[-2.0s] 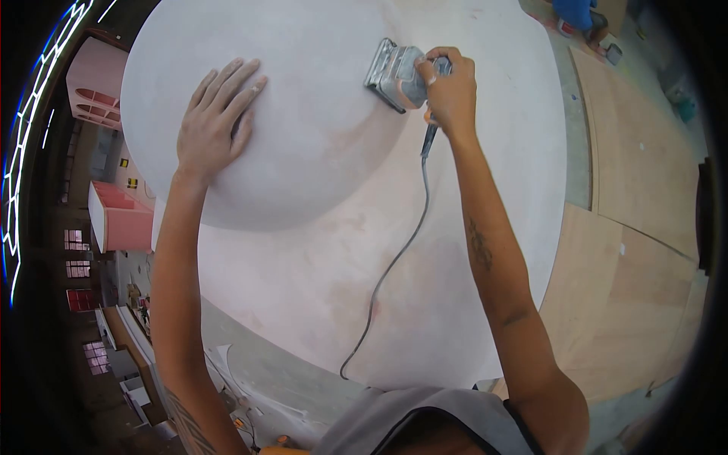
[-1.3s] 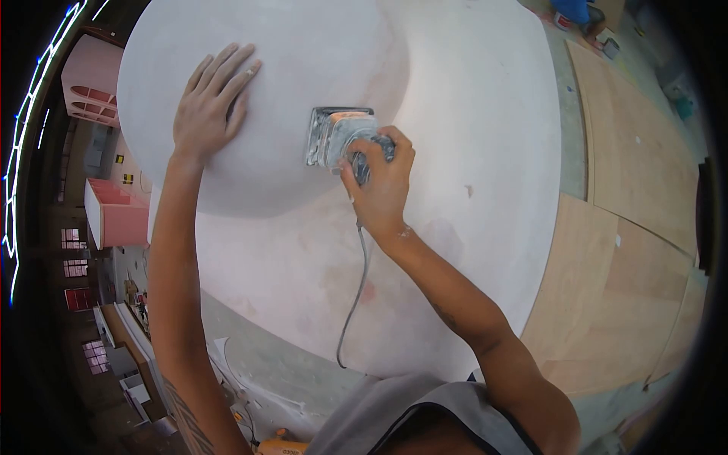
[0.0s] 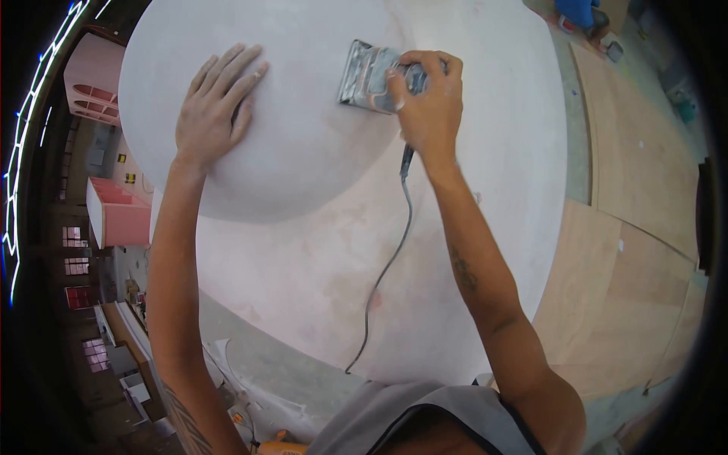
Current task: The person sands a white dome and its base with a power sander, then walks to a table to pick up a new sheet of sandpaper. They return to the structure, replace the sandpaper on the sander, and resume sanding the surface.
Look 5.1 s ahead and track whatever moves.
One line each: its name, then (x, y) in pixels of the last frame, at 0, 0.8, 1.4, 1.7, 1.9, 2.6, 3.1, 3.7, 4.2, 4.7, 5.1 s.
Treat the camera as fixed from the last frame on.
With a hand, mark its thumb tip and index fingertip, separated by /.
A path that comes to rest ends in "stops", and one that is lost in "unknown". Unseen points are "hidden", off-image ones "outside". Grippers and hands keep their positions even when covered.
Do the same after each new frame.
grey and orange corded power sander: (378, 78) (361, 120) (332, 158) (331, 163) (344, 152) (380, 123) (419, 52) (372, 104) (336, 158) (323, 165) (348, 149)
right hand: (393, 77)/(402, 64) (362, 135)/(365, 126) (329, 186)/(324, 180) (328, 192)/(322, 188) (339, 175)/(338, 169) (389, 129)/(396, 124) (434, 35)/(437, 33) (389, 108)/(398, 96) (338, 181)/(333, 179) (322, 193)/(313, 190) (351, 165)/(350, 163)

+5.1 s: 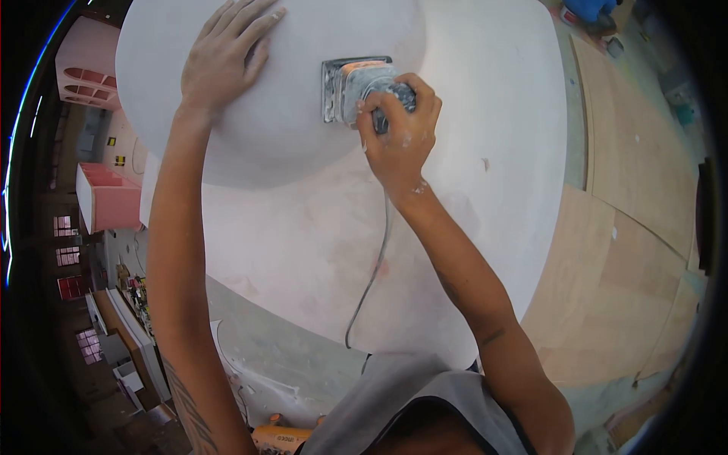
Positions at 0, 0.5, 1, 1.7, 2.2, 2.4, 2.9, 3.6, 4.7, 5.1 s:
grey and orange corded power sander: (364, 92) (403, 26) outside (333, 90) (338, 78) (347, 74) (316, 112) (340, 103) (348, 119) (365, 103)
left hand: (260, 34)/(288, 3) (259, 32)/(286, 5) (256, 31)/(284, 3) (256, 41)/(270, 6) (254, 34)/(275, 6) (253, 35)/(269, 4) (247, 45)/(262, 14) (255, 32)/(277, 4) (270, 49)/(297, 20) (279, 86)/(314, 68)
right hand: (365, 110)/(367, 105) (429, 13)/(435, 10) outside (333, 106)/(334, 95) (356, 83)/(361, 77) (369, 78)/(376, 73) (329, 122)/(336, 117) (349, 114)/(356, 105) (345, 141)/(353, 128) (369, 116)/(379, 106)

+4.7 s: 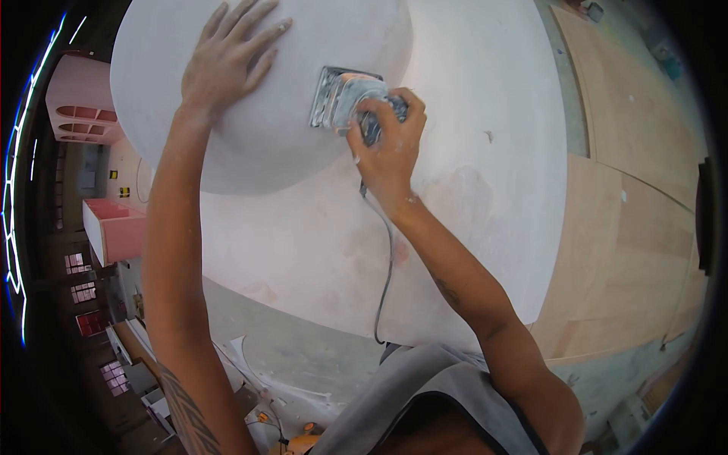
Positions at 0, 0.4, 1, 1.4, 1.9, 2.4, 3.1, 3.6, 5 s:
grey and orange corded power sander: (353, 101) (367, 85) (357, 92) (395, 29) (387, 19) (343, 81) (341, 58) (357, 97) (367, 89)
left hand: (268, 45)/(291, 15) (281, 80)/(313, 59) (266, 36)/outside (273, 27)/outside (268, 26)/outside (267, 23)/outside (261, 23)/outside (244, 28)/outside (242, 27)/(245, 1)
right hand: (353, 123)/(359, 109) (373, 98)/(381, 86) (358, 111)/(363, 101) (411, 23)/(418, 14) (405, 8)/(409, 0) (344, 101)/(342, 86) (347, 65)/(345, 57) (362, 108)/(370, 106) (382, 93)/(405, 78)

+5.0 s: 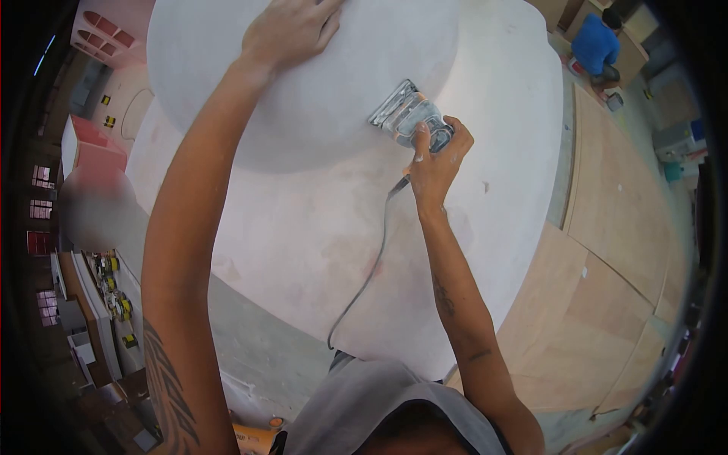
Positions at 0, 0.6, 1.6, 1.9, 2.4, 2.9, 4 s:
grey and orange corded power sander: (409, 115) (402, 120) (389, 79) (394, 115) (385, 104) (344, 0) (389, 125)
left hand: (335, 11)/outside (336, 11)/outside (334, 6)/outside (340, 2)/outside (308, 14)/outside outside outside
right hand: (423, 124)/(445, 118) (414, 131)/(433, 124) (396, 81)/(411, 66) (396, 129)/(416, 116) (398, 108)/(414, 101) outside (401, 135)/(420, 129)

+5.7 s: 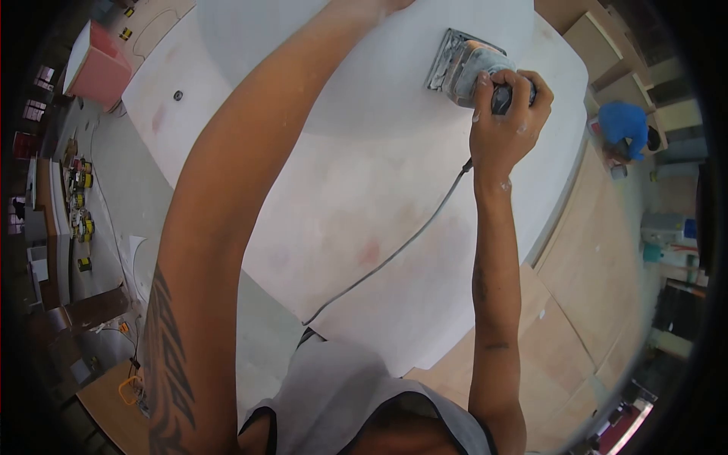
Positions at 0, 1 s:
grey and orange corded power sander: (471, 71) (467, 43)
right hand: (483, 75)/(495, 76) (477, 48)/(489, 43)

